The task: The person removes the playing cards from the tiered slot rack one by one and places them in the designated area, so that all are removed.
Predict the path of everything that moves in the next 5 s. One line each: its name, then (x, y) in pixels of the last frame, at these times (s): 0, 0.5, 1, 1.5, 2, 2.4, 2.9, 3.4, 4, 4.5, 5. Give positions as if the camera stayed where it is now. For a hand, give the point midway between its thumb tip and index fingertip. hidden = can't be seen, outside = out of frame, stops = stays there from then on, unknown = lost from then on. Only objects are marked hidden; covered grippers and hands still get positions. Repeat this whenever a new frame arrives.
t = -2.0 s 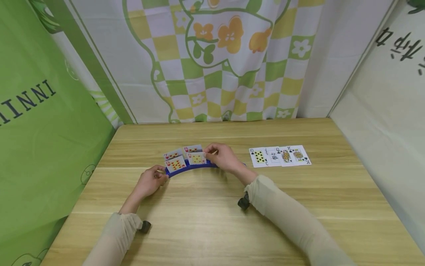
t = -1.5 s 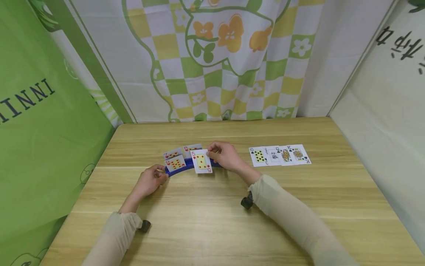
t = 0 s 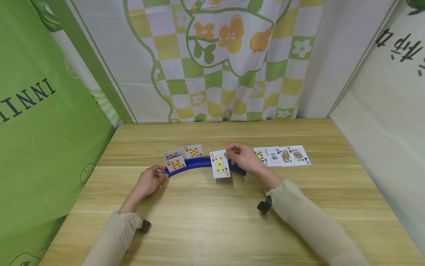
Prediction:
five of diamonds playing card: (220, 164) (228, 163) (237, 163) (245, 163) (255, 163) (259, 167) (261, 171) (261, 174) (260, 176) stops
right hand: (228, 153) (237, 151) (246, 151) (254, 151) (264, 151) (269, 154) (270, 159) (271, 164) (272, 165) (269, 162) (265, 161)

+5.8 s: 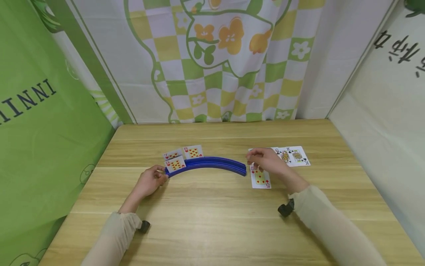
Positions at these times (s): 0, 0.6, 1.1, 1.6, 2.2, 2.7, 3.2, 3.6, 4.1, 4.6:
right hand: (250, 157) (243, 155) (234, 152) (229, 153) (225, 153) (221, 152) (216, 151) (213, 149) (209, 147) (205, 147)

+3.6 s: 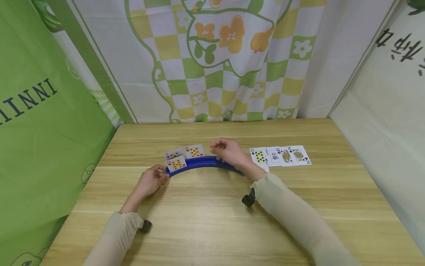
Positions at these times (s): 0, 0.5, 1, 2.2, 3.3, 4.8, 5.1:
eight of hearts playing card: (194, 151) (194, 151) (194, 151) (195, 150) (203, 155) (223, 157) (229, 157)
right hand: (213, 148) (210, 147) (206, 146) (205, 145) (213, 144) (233, 147) (239, 147)

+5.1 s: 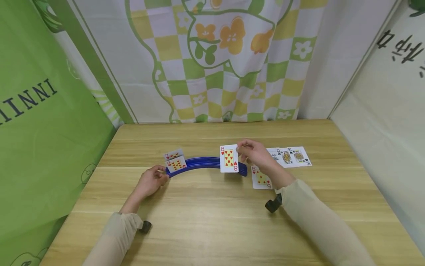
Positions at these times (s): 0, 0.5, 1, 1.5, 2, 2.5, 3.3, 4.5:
eight of hearts playing card: (229, 158) (238, 160) (245, 161) (254, 162) (263, 163) (268, 165) (276, 173) (276, 177)
right hand: (239, 148) (248, 149) (256, 150) (266, 151) (274, 152) (280, 155) (284, 161) (286, 164)

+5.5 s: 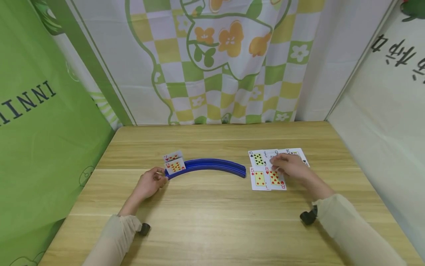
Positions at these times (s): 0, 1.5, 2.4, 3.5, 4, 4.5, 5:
right hand: (274, 161) (247, 155) (231, 156) (215, 157) (208, 159) (203, 160) (197, 160)

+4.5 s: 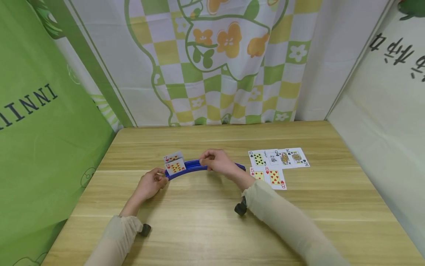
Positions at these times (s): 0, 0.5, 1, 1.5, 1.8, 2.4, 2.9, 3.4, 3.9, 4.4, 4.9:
nine of hearts playing card: (175, 167) (175, 167) (175, 167) (175, 167) (175, 167) (175, 168) (176, 168) (177, 166) (183, 168) (191, 168) (201, 168)
right hand: (203, 160) (197, 161) (193, 161) (189, 160) (187, 160) (186, 162) (187, 162) (188, 158) (192, 159) (200, 158) (209, 157)

